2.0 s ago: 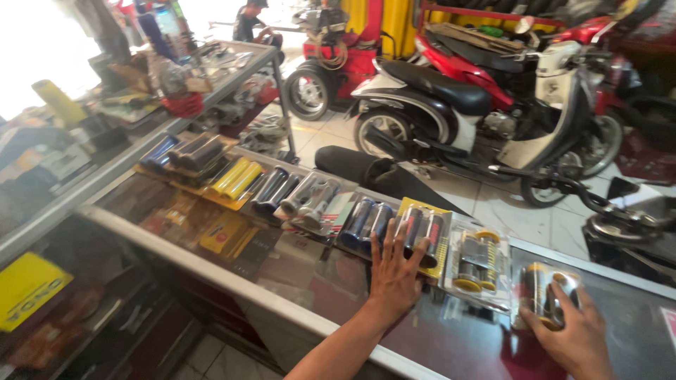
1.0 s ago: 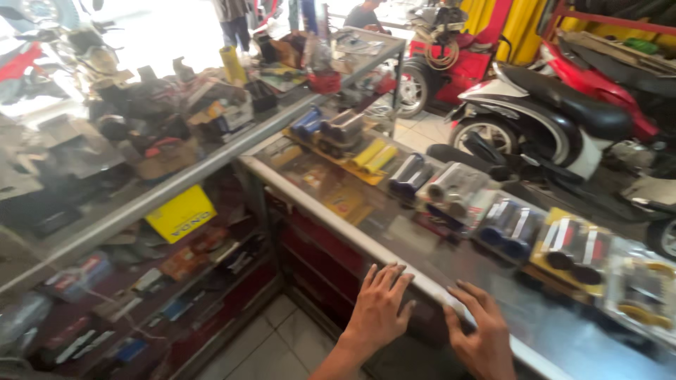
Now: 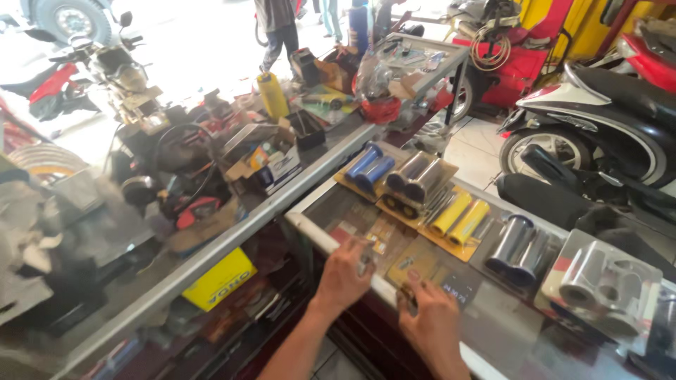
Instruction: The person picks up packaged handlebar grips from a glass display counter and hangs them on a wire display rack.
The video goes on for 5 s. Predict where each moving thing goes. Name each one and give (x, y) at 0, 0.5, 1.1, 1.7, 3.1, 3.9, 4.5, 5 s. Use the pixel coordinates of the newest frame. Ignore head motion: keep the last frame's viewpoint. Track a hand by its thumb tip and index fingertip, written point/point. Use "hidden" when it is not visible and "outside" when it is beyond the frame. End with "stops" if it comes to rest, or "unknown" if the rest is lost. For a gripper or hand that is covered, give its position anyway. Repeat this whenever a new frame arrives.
blue grips in white and yellow pack: (369, 169) (369, 169) (379, 237) (441, 355) hidden hidden hidden hidden
left hand: (373, 262)/(371, 242) (360, 184)/(335, 169) (372, 257)/(353, 225) (404, 372)/(414, 296) unknown
right hand: (401, 295)/(407, 279) (380, 287)/(392, 290) (357, 284)/(385, 266) outside unknown

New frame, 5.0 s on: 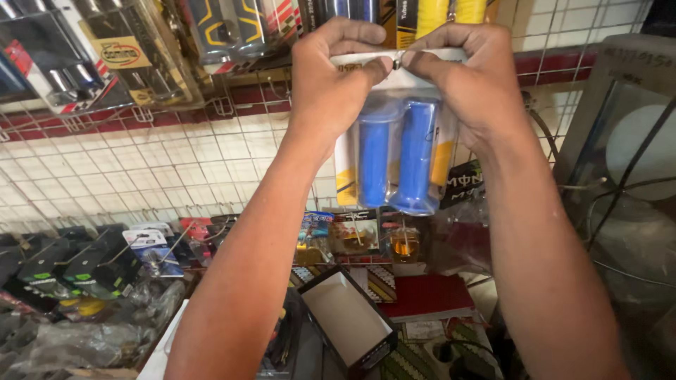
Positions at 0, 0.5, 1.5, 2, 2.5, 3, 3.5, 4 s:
blue grips in white and yellow pack: (396, 137) (396, 134) (390, 123) (393, 125) (393, 123) (398, 129) (385, 150) hidden
left hand: (387, 65)/(383, 35) (386, 80)/(369, 66) (375, 86)/(334, 66) (381, 146)/(363, 90) (384, 146)/(369, 96) (368, 178)/(355, 113) (305, 280)/(287, 220) outside
right hand: (409, 58)/(411, 53) (408, 76)/(414, 69) (405, 81)/(436, 64) (415, 120)/(438, 75) (409, 129)/(424, 93) (414, 147)/(431, 103) (329, 279)/(318, 231) outside

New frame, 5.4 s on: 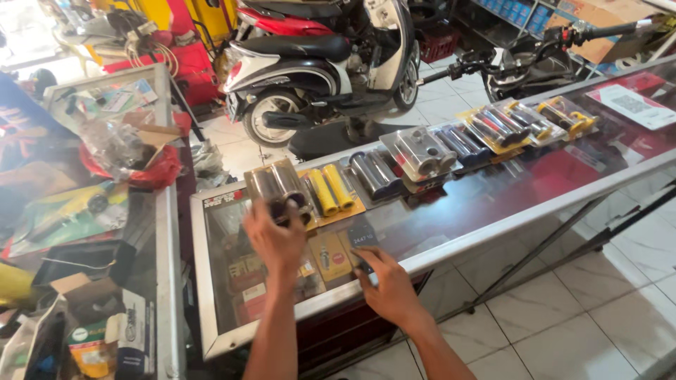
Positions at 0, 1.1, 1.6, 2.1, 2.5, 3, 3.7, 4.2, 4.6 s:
dark navy grips in brownish pack: (277, 192) (325, 202) (396, 240) (515, 379) outside outside outside outside hidden
left hand: (292, 208)/(279, 202) (319, 215)/(304, 207) (390, 218)/(385, 214) (530, 324)/(533, 324) (599, 379)/outside outside outside outside unknown
right hand: (359, 272)/(355, 248) (335, 229)/(351, 201) (400, 263)/(424, 237) (577, 358)/(563, 343) outside outside unknown

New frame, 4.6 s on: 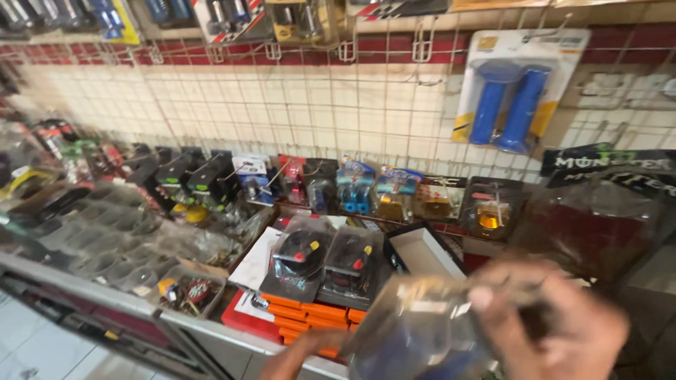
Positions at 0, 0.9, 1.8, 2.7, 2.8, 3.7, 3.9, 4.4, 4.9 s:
dark navy grips in brownish pack: (423, 338) (435, 106) (424, 93) (422, 81) (422, 80) (426, 69) (424, 69) (423, 75) (424, 80)
left hand: (336, 371)/(339, 324) (436, 42)/(434, 20) (417, 25)/(417, 8) (418, 35)/(384, 25) (416, 35)/(384, 26) (419, 44)/(408, 27) (420, 50)/(422, 28) (413, 61)/(425, 33) (406, 114)/(416, 55)
right hand: (477, 286)/(482, 275) (457, 43)/(457, 39) (439, 27)/(435, 23) (440, 35)/(465, 2) (436, 36)/(448, 16) (429, 111)/(429, 48) (423, 125)/(430, 48) (424, 121)/(426, 52) (428, 128)/(429, 57)

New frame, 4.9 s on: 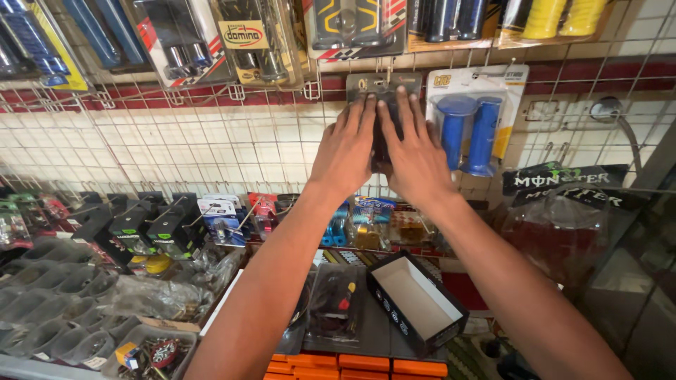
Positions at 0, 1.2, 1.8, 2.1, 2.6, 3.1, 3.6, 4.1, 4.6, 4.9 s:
left hand: (366, 155)/(370, 99) (315, 285)/(310, 225) outside outside unknown
right hand: (388, 167)/(383, 101) (352, 312)/(337, 260) outside outside outside unknown

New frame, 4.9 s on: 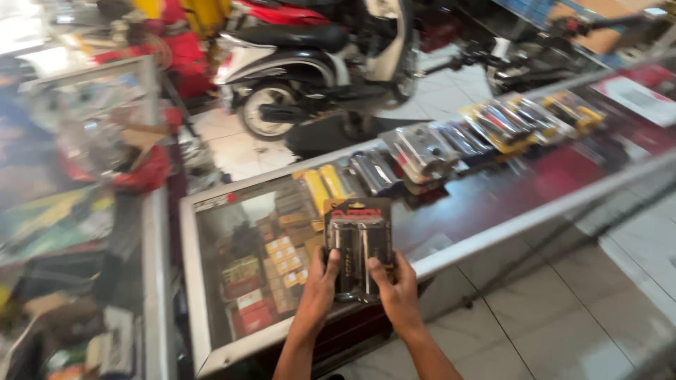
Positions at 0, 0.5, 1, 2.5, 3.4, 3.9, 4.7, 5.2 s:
black grips in pack with red logo: (358, 250) (535, 312) outside hidden hidden hidden hidden hidden
left hand: (335, 251)/(338, 247) (501, 310)/(488, 277) outside unknown
right hand: (371, 260)/(370, 252) (554, 330)/(528, 317) outside unknown

